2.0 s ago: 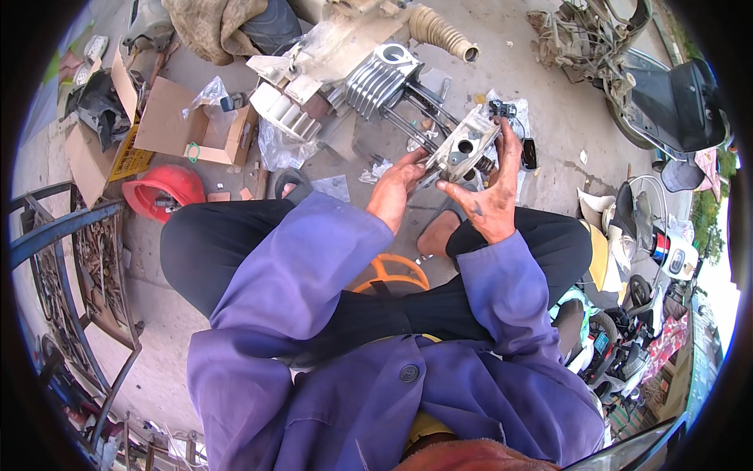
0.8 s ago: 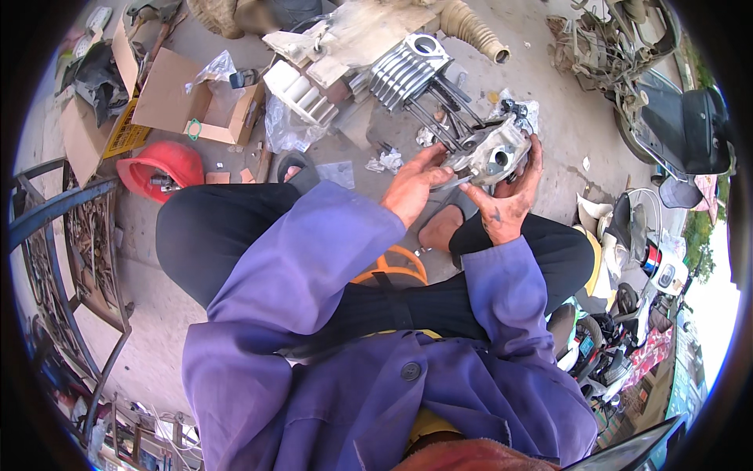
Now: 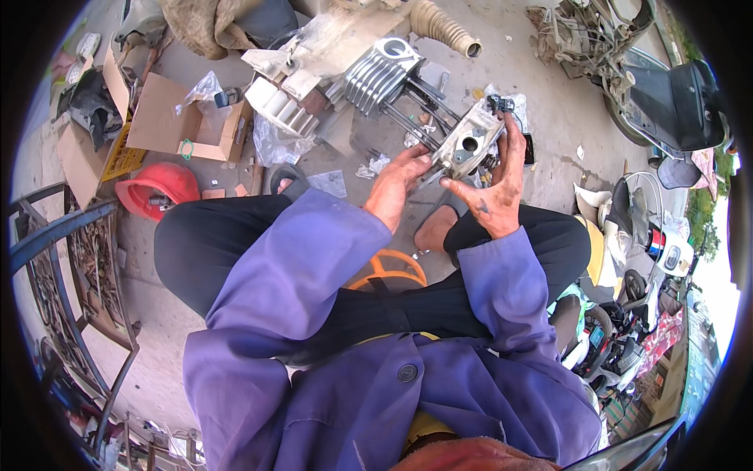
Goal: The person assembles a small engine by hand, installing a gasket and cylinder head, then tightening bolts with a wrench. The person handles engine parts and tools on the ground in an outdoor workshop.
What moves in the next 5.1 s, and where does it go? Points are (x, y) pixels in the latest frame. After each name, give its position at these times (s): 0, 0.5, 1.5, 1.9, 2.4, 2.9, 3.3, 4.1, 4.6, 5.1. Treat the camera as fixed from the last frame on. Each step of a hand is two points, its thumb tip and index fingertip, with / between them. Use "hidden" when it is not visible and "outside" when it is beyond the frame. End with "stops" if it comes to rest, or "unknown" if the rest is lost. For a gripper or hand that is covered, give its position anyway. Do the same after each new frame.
silver cylinder head: (468, 142) (472, 144) (456, 131) (442, 122) (437, 118) (398, 107) (387, 100) (392, 102) (388, 99) (383, 101)
left hand: (423, 160)/(430, 151) (434, 167)/(431, 148) (413, 145)/(418, 139) (374, 125)/(367, 125) (412, 116)/(390, 102) (390, 96)/(367, 107) (373, 109)/(354, 92) (383, 111)/(368, 96) (393, 113)/(378, 103) (401, 103)/(377, 73)
right hand: (441, 183)/(508, 115) (445, 184)/(507, 116) (429, 172)/(494, 106) (431, 170)/(491, 103) (460, 115)/(455, 102) (419, 94)/(398, 87) (411, 96)/(394, 90) (403, 96)/(399, 86) (396, 94)/(386, 86) (387, 94)/(378, 88)

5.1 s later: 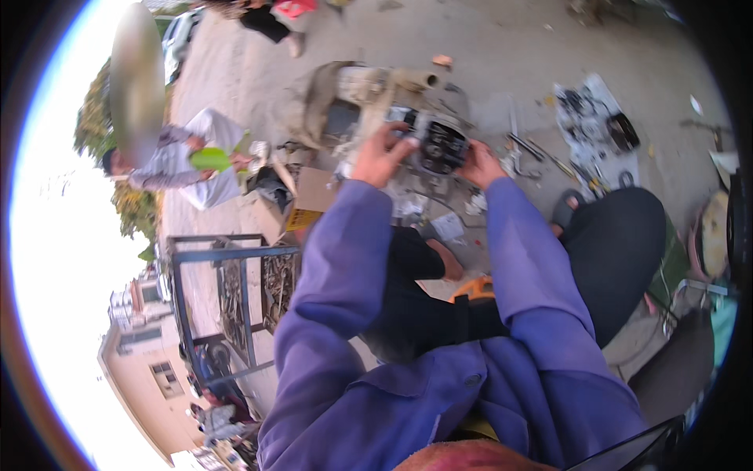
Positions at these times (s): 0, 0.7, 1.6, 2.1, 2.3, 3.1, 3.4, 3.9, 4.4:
silver cylinder head: (439, 145) (430, 154) stops
left hand: (412, 143)/(403, 130) (433, 101)/(428, 105) (453, 100)/(438, 117) (454, 100)/(442, 122) (457, 106)/(445, 121) (450, 131)/(445, 125) (444, 124)/(436, 112) (450, 130)/(435, 120) (447, 129)/(435, 122)

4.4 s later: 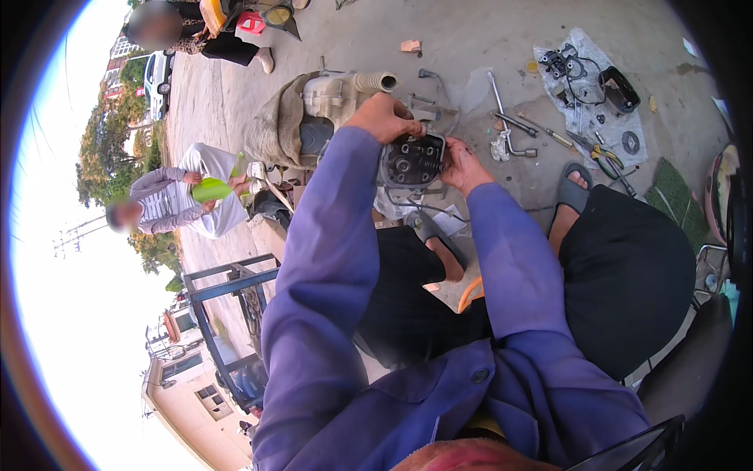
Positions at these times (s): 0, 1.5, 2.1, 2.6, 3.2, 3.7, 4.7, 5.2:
silver cylinder head: (413, 159) (412, 158) (413, 158) (416, 155) (424, 146) (431, 142) (427, 148) (423, 153)
left hand: (418, 131)/(406, 124) (421, 130)/(408, 122) (418, 128)/(406, 123) (421, 121)/(415, 122) (430, 112)/(428, 110) (434, 105)/(431, 104) (428, 105)/(431, 108) (420, 111)/(420, 115)
right hand: (437, 133)/(424, 135) (440, 133)/(422, 134) (437, 125)/(428, 127) (451, 134)/(450, 123) (448, 140)/(437, 132) (452, 140)/(444, 133) (449, 144)/(444, 135) (448, 147)/(441, 138)

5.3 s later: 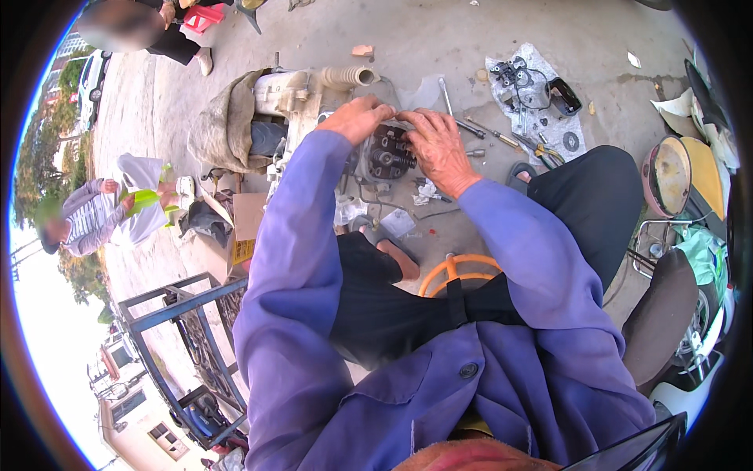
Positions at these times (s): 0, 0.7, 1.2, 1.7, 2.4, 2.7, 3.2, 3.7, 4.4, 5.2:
silver cylinder head: (387, 152) (388, 150) (377, 150) (383, 139) (371, 137) (363, 141) (362, 141) (363, 143) (357, 146) (365, 144)
left hand: (389, 111)/(381, 113) (392, 103)/(385, 111) (365, 99)/(363, 95) (410, 189)/(424, 181) (356, 160)/(394, 146) (354, 161)/(378, 144) (357, 167)/(376, 148) (361, 169)/(378, 151) (355, 172)/(375, 150) (374, 214)/(375, 200)
right hand: (415, 147)/(409, 136) (417, 142)/(413, 132) (413, 143)/(411, 129) (417, 135)/(422, 123) (407, 134)/(410, 119) (404, 138)/(407, 129) (375, 119)/(399, 114) (382, 120)/(402, 120) (369, 118)/(394, 119) (397, 154)/(390, 134)

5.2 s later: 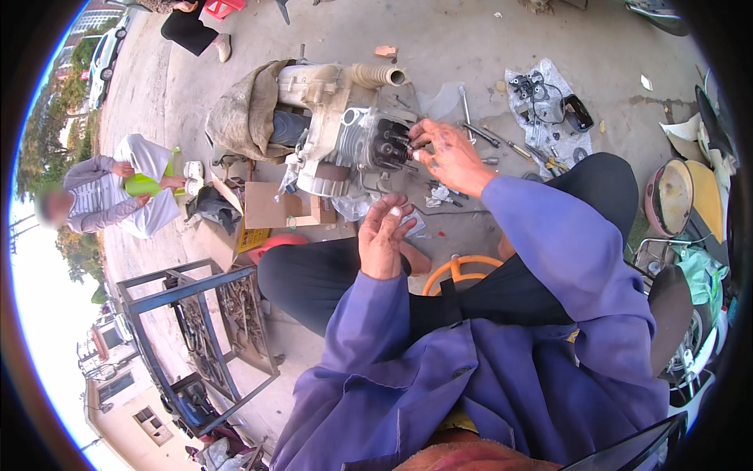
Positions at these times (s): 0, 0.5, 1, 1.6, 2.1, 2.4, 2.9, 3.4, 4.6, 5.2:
left hand: (394, 210)/(395, 197) (418, 190)/(413, 163) (435, 182)/(427, 167) (419, 179)/(415, 166) (418, 175)/(413, 165) (417, 185)/(411, 172) (419, 189)/(417, 168) (430, 179)/(426, 164) (427, 190)/(419, 161) (422, 190)/(419, 158)
right hand: (420, 154)/(415, 134) (426, 146)/(425, 125) (440, 147)/(435, 130) (435, 151)/(433, 135) (485, 138)/(484, 135) (535, 150)/(537, 149) (536, 141)/(539, 142) (554, 141)/(554, 147) (414, 126)/(416, 120) (417, 121)/(412, 116)

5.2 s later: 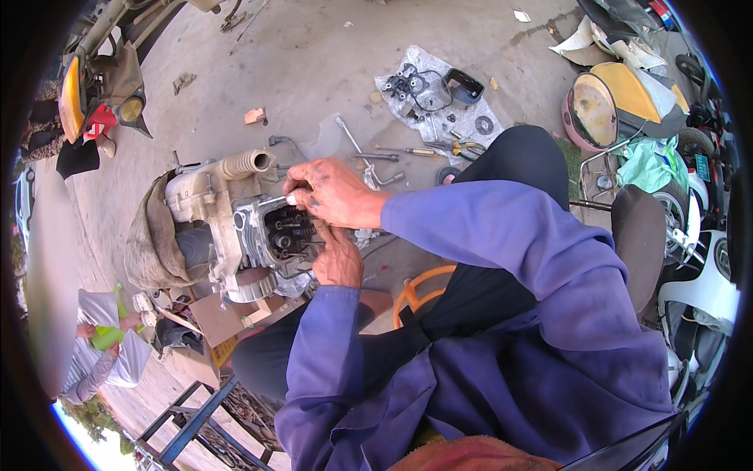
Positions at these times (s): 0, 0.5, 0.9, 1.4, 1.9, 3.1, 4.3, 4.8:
left hand: (344, 244)/(326, 216) (348, 244)/(328, 223) (350, 243)/(337, 229) (347, 244)/(336, 230) (353, 244)/(341, 232) (344, 235)/(336, 228) (339, 238)/(333, 236) (332, 231)/(324, 221)
right hand: (302, 195)/(295, 192) (306, 193)/(304, 186) (317, 192)/(312, 187) (315, 188)/(311, 185) (302, 194)/(304, 191) (286, 189)/(288, 181) (439, 132)/(442, 122) (433, 140)/(439, 134)

